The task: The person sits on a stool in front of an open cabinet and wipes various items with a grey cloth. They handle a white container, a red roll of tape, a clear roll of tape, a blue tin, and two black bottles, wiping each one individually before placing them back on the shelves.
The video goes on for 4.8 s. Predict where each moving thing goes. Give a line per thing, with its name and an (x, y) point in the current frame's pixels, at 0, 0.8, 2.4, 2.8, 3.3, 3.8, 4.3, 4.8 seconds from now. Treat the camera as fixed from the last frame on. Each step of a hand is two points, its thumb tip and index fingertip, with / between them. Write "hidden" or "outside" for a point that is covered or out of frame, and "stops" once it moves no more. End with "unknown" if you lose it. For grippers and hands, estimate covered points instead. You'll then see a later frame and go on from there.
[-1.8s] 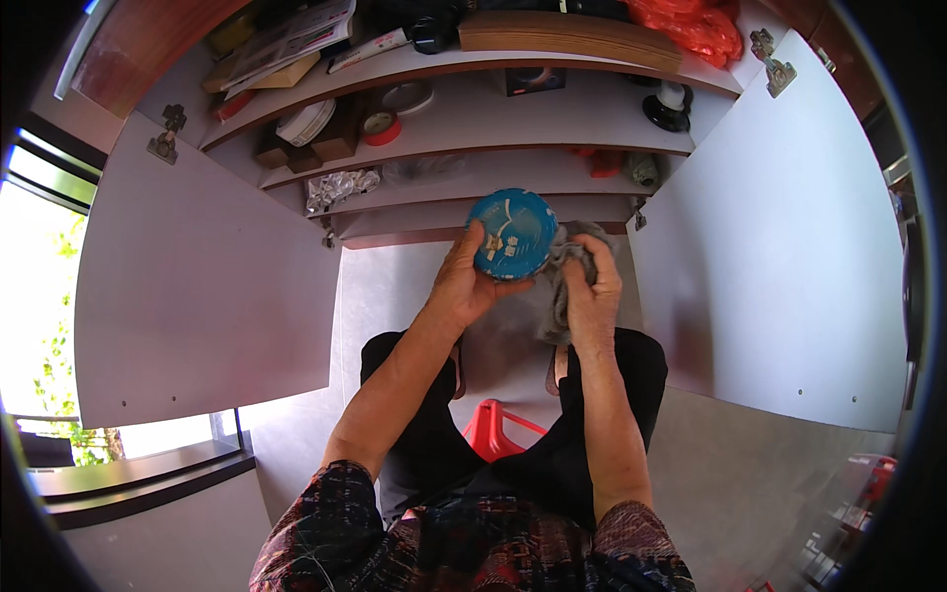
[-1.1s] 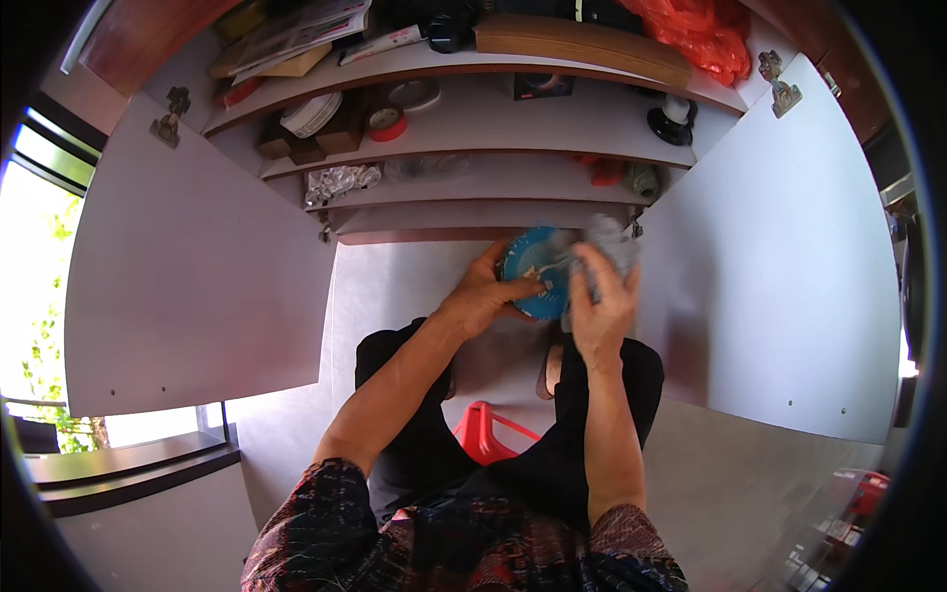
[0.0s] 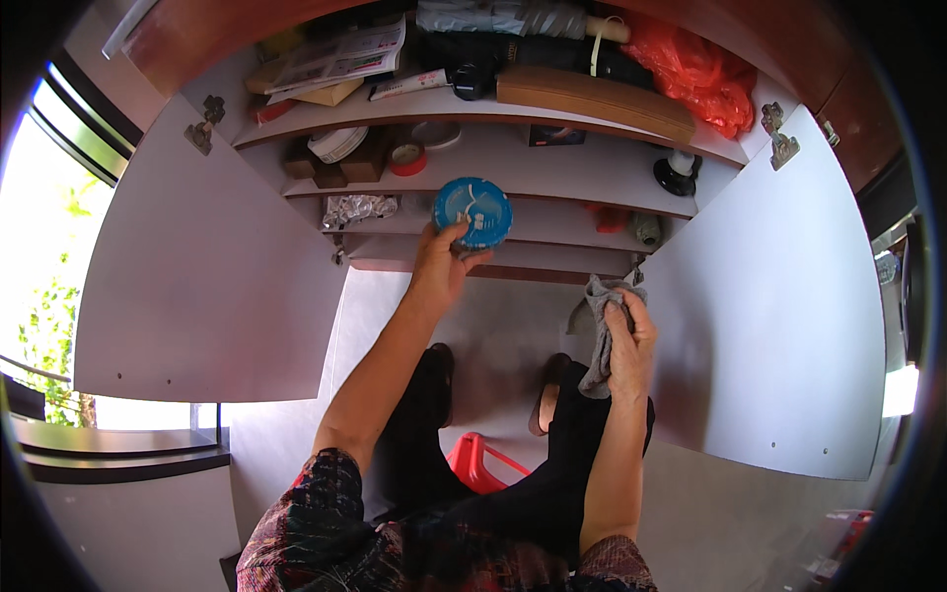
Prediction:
round blue tin: (472, 215) hidden hidden hidden (435, 132) stops
grey cloth: (602, 329) (582, 317) (625, 327) (657, 328) (611, 306) (585, 306) stops
black bottle with white cap: (678, 172) (678, 172) (685, 175) (686, 208) (597, 297) (556, 292) (554, 295) (547, 305)
left hand: (465, 219)/(459, 208) (417, 107)/(415, 103) (681, 191)/(657, 156) (667, 228)/(651, 194) (584, 329)/(575, 279) (559, 325)/(554, 274) (557, 323)/(554, 277) (564, 327)/(562, 286)
right hand: (612, 305)/(609, 293) (591, 305)/(589, 296) (629, 322)/(628, 309) (672, 322)/(677, 311) (601, 310)/(607, 291) (577, 295)/(578, 282) (582, 298)/(580, 279) (557, 325)/(565, 295)

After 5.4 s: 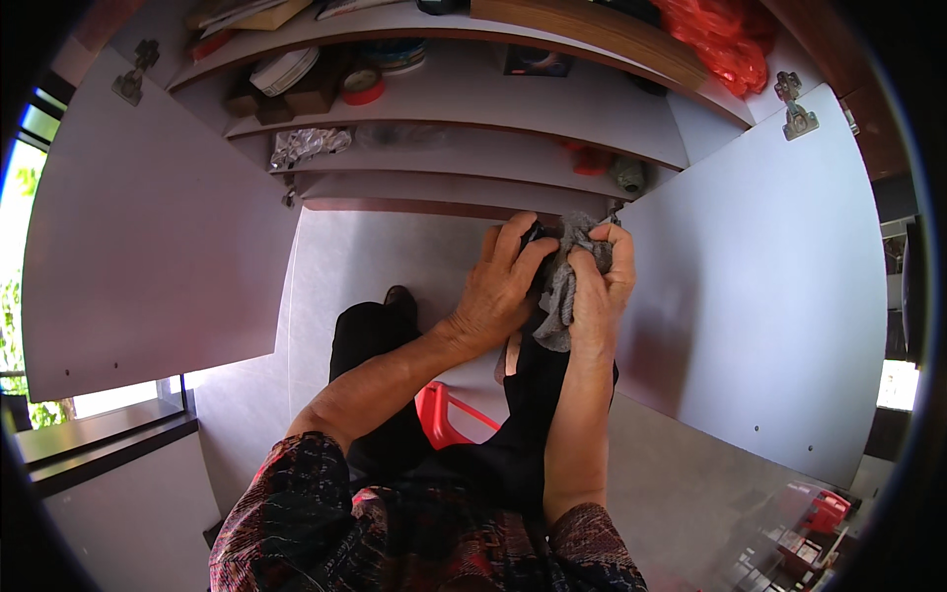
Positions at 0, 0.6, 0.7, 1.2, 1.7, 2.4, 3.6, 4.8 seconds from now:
grey cloth: (571, 271) (575, 306) (580, 314) (555, 244) (535, 257) (543, 242) (543, 260) (522, 287)
black bottle with white cap: (539, 259) (541, 287) (536, 290) (519, 250) (496, 221) (509, 226) (516, 241) (489, 266)
left hand: (525, 280)/(551, 239) (526, 297)/(546, 266) (523, 305)/(540, 265) (535, 286)/(525, 229) (511, 253)/(495, 199) (515, 245)/(500, 196) (536, 253)/(520, 218) (514, 282)/(483, 230)
right hand: (576, 252)/(592, 236) (565, 284)/(573, 262) (565, 287)/(574, 263) (549, 256)/(572, 209) (516, 292)/(541, 249) (540, 248)/(574, 204) (548, 264)/(576, 235) (526, 256)/(525, 228)

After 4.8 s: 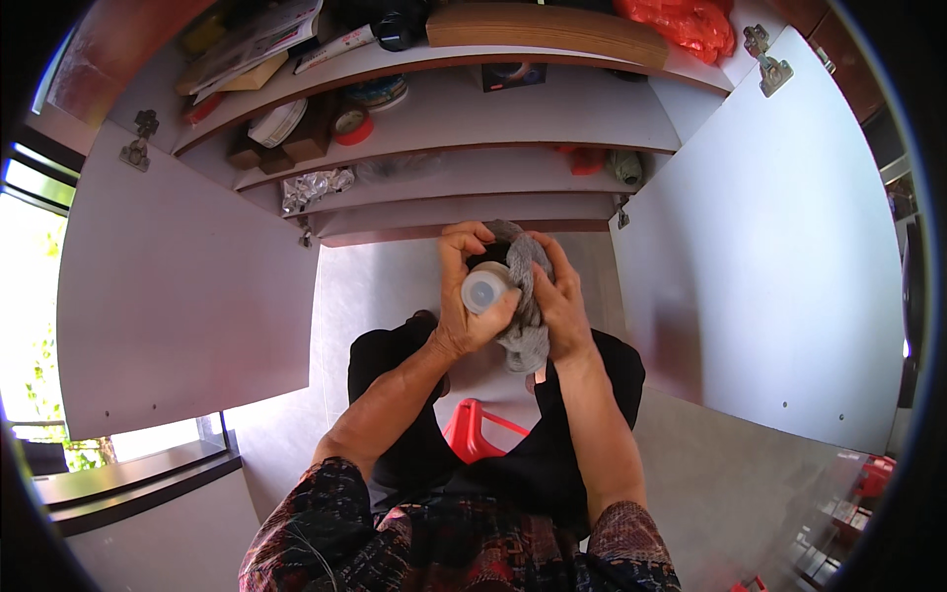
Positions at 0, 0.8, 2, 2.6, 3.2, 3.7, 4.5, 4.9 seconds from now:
grey cloth: (525, 296) (537, 303) (549, 287) (551, 290) (464, 344) (549, 244) (483, 314) (529, 248)
black bottle with white cap: (488, 280) (502, 289) (508, 274) (521, 307) (461, 226) (494, 253) (480, 237) (483, 242)
left hand: (515, 292)/(478, 247) (533, 307)/(501, 256) (536, 304)/(499, 245) (536, 349)/(543, 295) (441, 217)/(446, 198) (500, 254)/(495, 227) (486, 241)/(464, 215) (497, 247)/(488, 228)
right hand: (524, 265)/(521, 238) (547, 267)/(538, 248) (549, 247)/(543, 234) (544, 250)/(540, 246) (490, 310)/(484, 278) (535, 279)/(537, 251) (515, 279)/(506, 252) (524, 292)/(523, 236)

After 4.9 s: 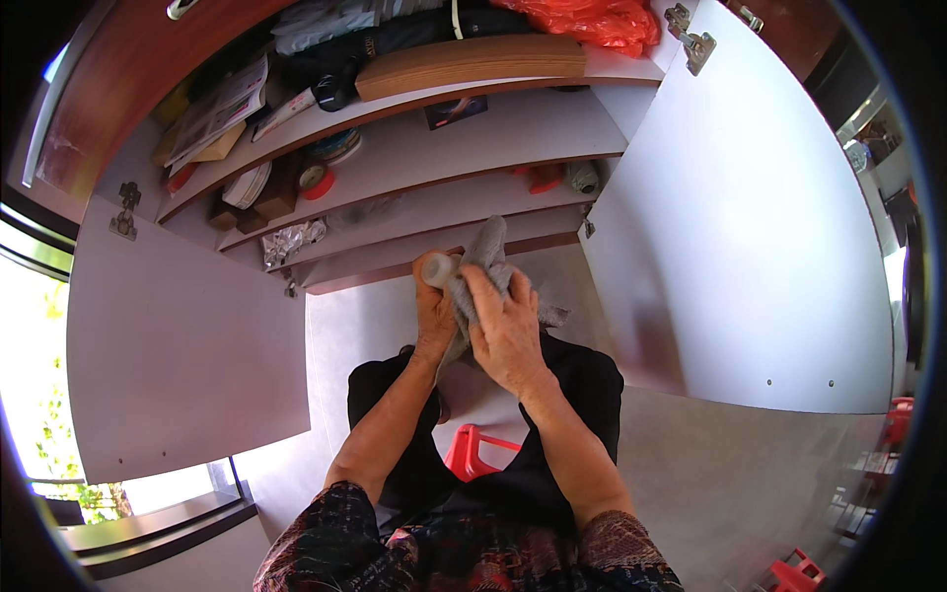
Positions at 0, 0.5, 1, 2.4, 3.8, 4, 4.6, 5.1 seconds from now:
grey cloth: (482, 274) (506, 331) (514, 331) (510, 336) (533, 319) (572, 284) (562, 251) (548, 288)
black bottle with white cap: (445, 274) (534, 190) (424, 140) (395, 138) stops
black bottle with white cap: hidden hidden hidden hidden (551, 138) (548, 181) (522, 256) (502, 269)
left hand: (458, 277)/(448, 260) (552, 183)/(532, 168) (437, 129)/(417, 127) (567, 126)/(554, 101) (566, 156)/(536, 126) (572, 200)/(547, 168) (557, 287)/(530, 230) (536, 309)/(515, 241)
right hand: (485, 315)/(472, 263) (510, 350)/(501, 314) (516, 352)/(506, 321) (495, 370)/(493, 324) (533, 314)/(546, 267) (603, 286)/(631, 254) (557, 223)/(557, 195) (547, 275)/(562, 231)

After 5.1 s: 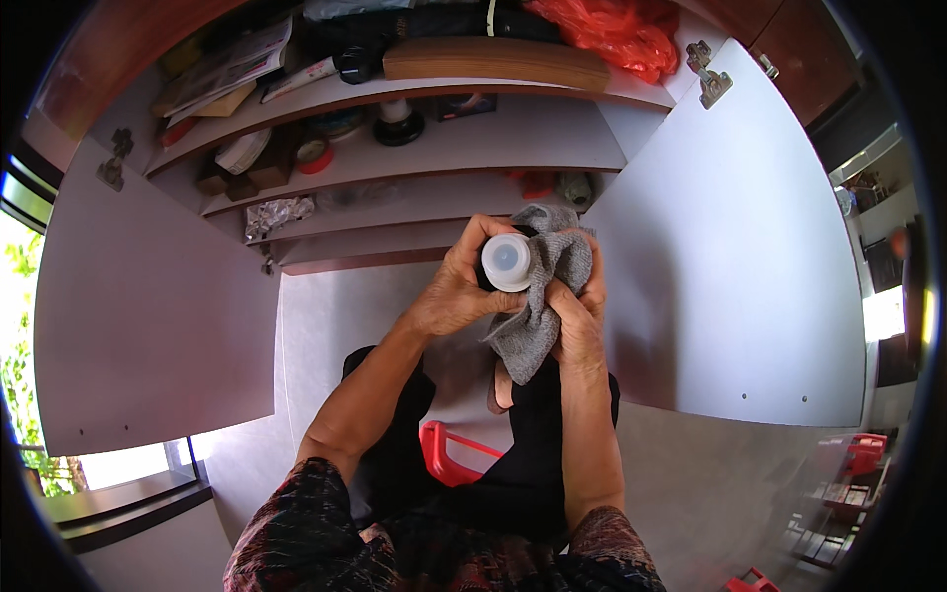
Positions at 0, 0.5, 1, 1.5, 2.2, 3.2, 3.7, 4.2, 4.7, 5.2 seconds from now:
grey cloth: (545, 289) (576, 266) (544, 271) (543, 294) (524, 291) (540, 277) (523, 303) (542, 288) (516, 280) (504, 257)
black bottle with white cap: (509, 263) (532, 284) (516, 276) (513, 254) (492, 253) (510, 281) (522, 314) (519, 318) (502, 237) (496, 227)
left hand: (531, 308)/(517, 240) (536, 319)/(540, 262) (534, 300)/(520, 251) (534, 285)/(515, 228) (461, 216)/(497, 216) (505, 280)/(509, 239) (530, 352)/(535, 296) (515, 333)/(518, 266) (456, 214)/(492, 208) (457, 219)/(473, 206)
right hand: (546, 276)/(564, 235) (596, 234)/(597, 217) (572, 235)/(566, 223) (554, 251)/(553, 224) (531, 250)/(542, 236) (537, 259)/(526, 235) (514, 315)/(500, 279) (538, 297)/(519, 268) (537, 250)/(553, 211) (490, 277)/(473, 242)

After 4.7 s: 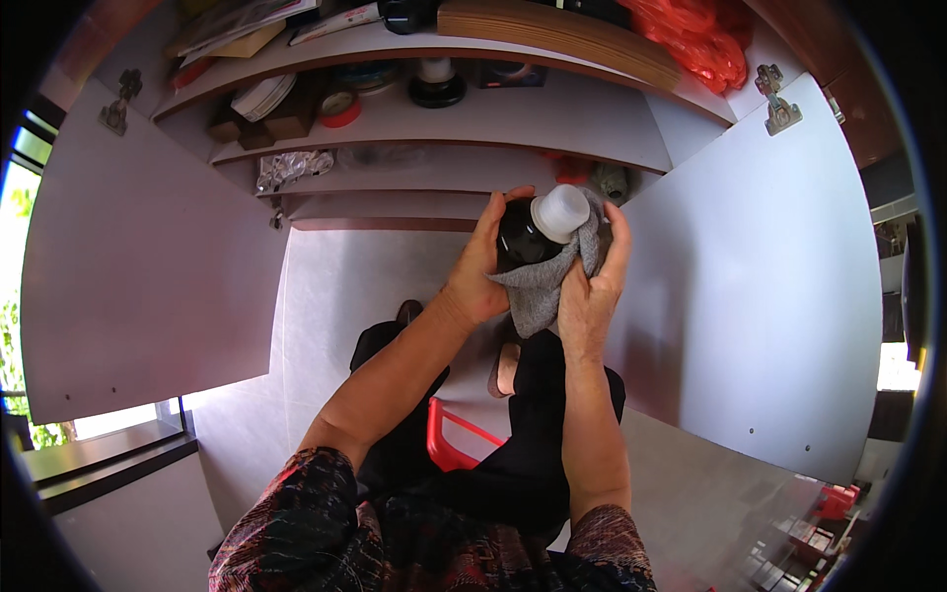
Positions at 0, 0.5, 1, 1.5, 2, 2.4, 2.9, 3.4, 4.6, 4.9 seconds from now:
grey cloth: (550, 274) (544, 249) (545, 236) (545, 278) (569, 279) (593, 274) (565, 253) (592, 250) (559, 249) (592, 278)
black bottle with white cap: (542, 225) (538, 213) (534, 222) (540, 222) (562, 232) (548, 241) (536, 219) (537, 218) (530, 222) (551, 256)
left hand: (496, 192)/(535, 192) (497, 198)/(515, 186) (506, 207)/(521, 194) (514, 204)/(525, 191) (556, 235)/(560, 192) (554, 242)/(558, 208) (507, 191)/(555, 203) (506, 198)/(544, 196) (503, 192)/(531, 193) (563, 263)/(551, 203)
right hand: (577, 245)/(601, 207) (524, 267)/(515, 228) (527, 247)/(516, 213) (548, 262)/(586, 238) (562, 271)/(593, 226) (607, 251)/(625, 223) (564, 239)/(588, 202) (600, 254)/(621, 223) (581, 225)/(583, 198) (608, 252)/(600, 217)

